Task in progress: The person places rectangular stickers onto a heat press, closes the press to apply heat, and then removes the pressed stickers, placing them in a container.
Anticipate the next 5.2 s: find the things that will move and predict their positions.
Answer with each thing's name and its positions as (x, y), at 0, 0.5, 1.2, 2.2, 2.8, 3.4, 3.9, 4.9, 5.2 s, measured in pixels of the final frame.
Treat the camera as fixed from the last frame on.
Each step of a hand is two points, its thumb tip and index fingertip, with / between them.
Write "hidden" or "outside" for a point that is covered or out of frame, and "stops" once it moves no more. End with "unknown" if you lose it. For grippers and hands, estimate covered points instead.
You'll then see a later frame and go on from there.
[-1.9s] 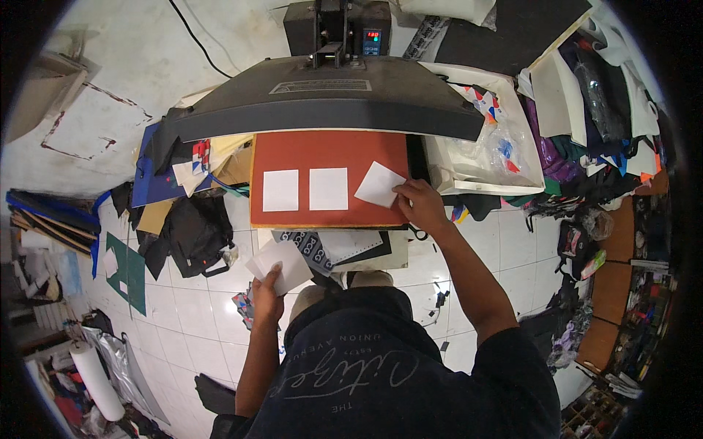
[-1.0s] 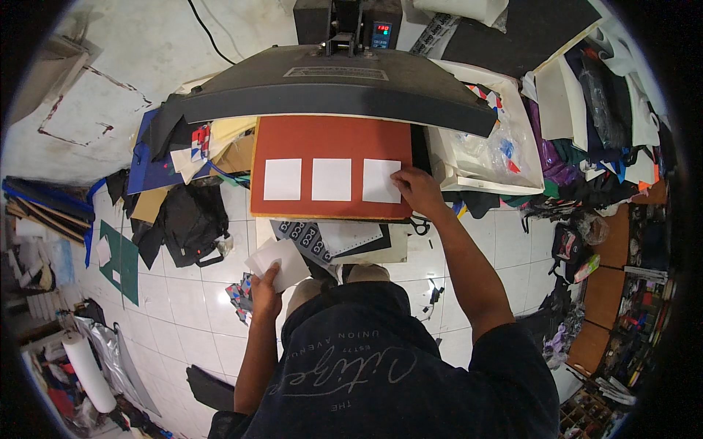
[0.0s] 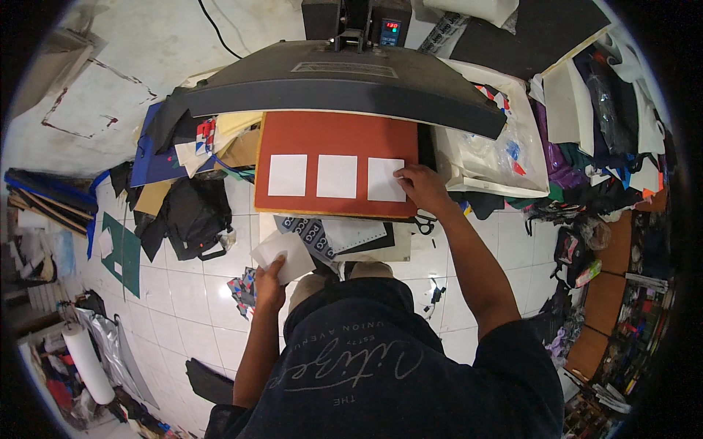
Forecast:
white rectangular sticker: hidden hidden hidden (308, 119) (302, 120) (291, 125) stops
white rectangular sticker: (285, 257) (284, 258) (284, 237) (239, 266) (238, 266) (246, 251) (243, 259) (257, 276) (257, 276)
left hand: (281, 258)/(278, 250) (281, 259)/(279, 252) (285, 239)/(280, 226) (240, 268)/(237, 260) (240, 267)/(235, 260) (245, 256)/(242, 247) (250, 263)/(244, 257) (262, 276)/(254, 270) (263, 277)/(255, 270)
right hand: (402, 181)/(399, 176) (402, 181)/(400, 175) (331, 216)/(336, 206) (319, 118)/(328, 118) (315, 120)/(327, 118) (270, 224)/(282, 214) (357, 119)/(362, 122) (354, 117)/(363, 105) (355, 113)/(366, 102)

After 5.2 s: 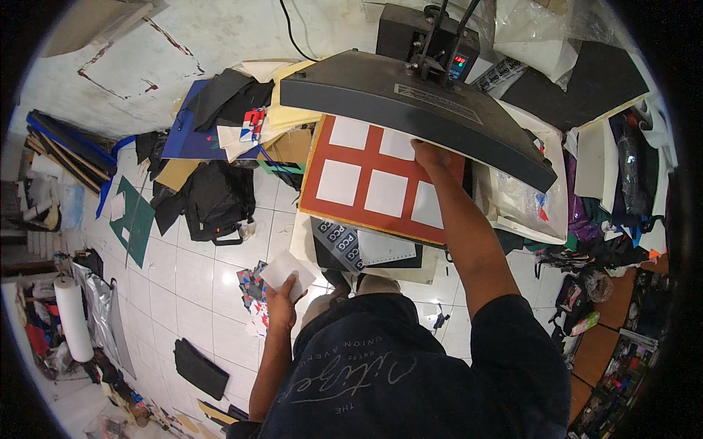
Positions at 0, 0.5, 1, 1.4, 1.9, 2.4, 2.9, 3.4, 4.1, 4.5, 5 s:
white rectangular sticker: (287, 274) (292, 273) (323, 255) (386, 219) (446, 164) stops
left hand: (293, 276)/(284, 267) (296, 276)/(289, 267) (316, 257)/(316, 249) (369, 218)/(373, 216) (322, 243)/(322, 238) (298, 289)/(296, 285) (295, 288)/(293, 284) (295, 292)/(294, 290) (294, 293)/(294, 292) (291, 294)/(291, 293) (290, 303)/(290, 302)
right hand: (409, 135)/(421, 126) (410, 130)/(421, 122) (367, 221)/(369, 211) (386, 229)/(387, 230) (454, 160)/(457, 153) (451, 155)/(461, 145) (449, 155)/(462, 142) (426, 219)/(432, 196) (427, 219)/(434, 196) (424, 192)/(431, 173) (397, 149)/(404, 130)

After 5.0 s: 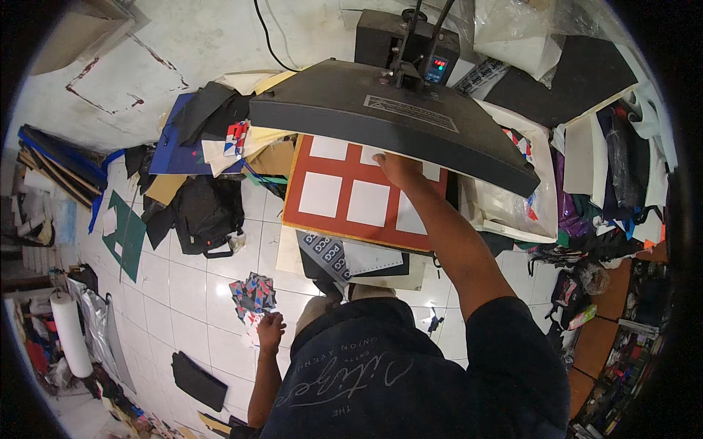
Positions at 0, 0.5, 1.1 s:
left hand: (280, 315)/(280, 314) (275, 317)/(276, 319) (258, 302)/(258, 303)
right hand: (376, 157)/(382, 138) (431, 172)/(435, 166) (380, 363)/(377, 356)

